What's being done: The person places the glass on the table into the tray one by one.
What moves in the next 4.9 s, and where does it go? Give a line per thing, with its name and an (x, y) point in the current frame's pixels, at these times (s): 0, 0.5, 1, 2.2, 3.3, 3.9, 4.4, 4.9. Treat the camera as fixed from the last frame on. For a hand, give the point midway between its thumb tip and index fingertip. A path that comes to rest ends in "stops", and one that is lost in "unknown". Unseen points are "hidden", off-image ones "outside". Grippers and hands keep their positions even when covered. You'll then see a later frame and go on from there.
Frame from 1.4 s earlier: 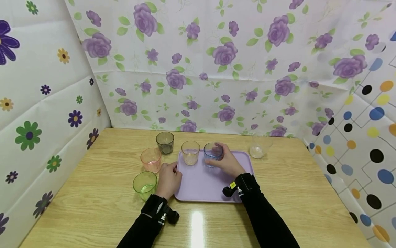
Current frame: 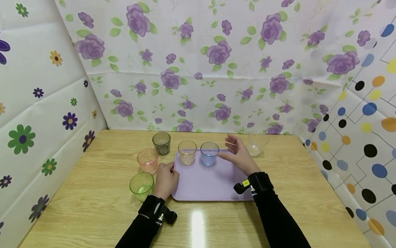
right hand: (220, 144) (225, 141) (231, 137) (248, 128) (262, 127) (263, 132) (259, 136) (255, 137)

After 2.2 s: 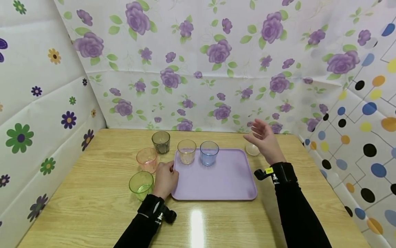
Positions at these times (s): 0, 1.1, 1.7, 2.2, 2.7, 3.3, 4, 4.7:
right hand: (247, 127) (262, 126) (262, 132) (259, 135) (255, 137) stops

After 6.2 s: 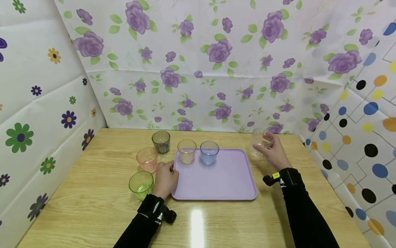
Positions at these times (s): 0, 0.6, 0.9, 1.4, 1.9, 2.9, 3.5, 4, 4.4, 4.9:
clear colorless glass: (259, 142) (261, 142) (262, 142) (261, 142) (258, 142) (248, 142) (243, 144) (238, 148) (236, 150) (234, 152)
right hand: (257, 138) (259, 138) (259, 138) (259, 138) (256, 138) (246, 139) (239, 142) (235, 145) (234, 146) (231, 148)

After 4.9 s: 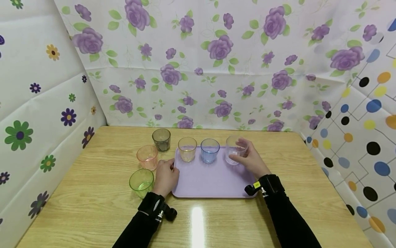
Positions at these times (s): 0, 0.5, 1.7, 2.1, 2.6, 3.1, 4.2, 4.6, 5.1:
left hand: (173, 163) (173, 163) (173, 162) (178, 159) (183, 159) (188, 152) (133, 156) (137, 166) (146, 173)
right hand: (232, 146) (231, 147) (231, 148) (233, 148) (241, 151) (248, 158) (248, 170) stops

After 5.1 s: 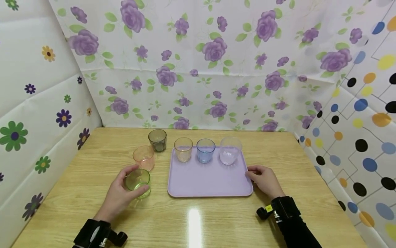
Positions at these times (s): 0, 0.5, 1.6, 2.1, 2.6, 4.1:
green glass: (138, 183) (138, 183) (147, 179) (153, 177) (162, 174) (187, 169)
left hand: (142, 173) (144, 177) (153, 174) (159, 173) (168, 172) (192, 167)

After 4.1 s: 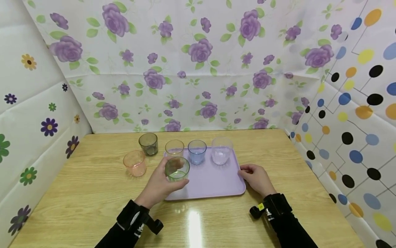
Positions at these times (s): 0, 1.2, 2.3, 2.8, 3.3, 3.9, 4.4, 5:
green glass: (177, 171) (195, 169) (209, 169) (216, 169) (221, 170) (225, 173) stops
left hand: (182, 169) (199, 167) (211, 166) (218, 167) (223, 168) (227, 170) stops

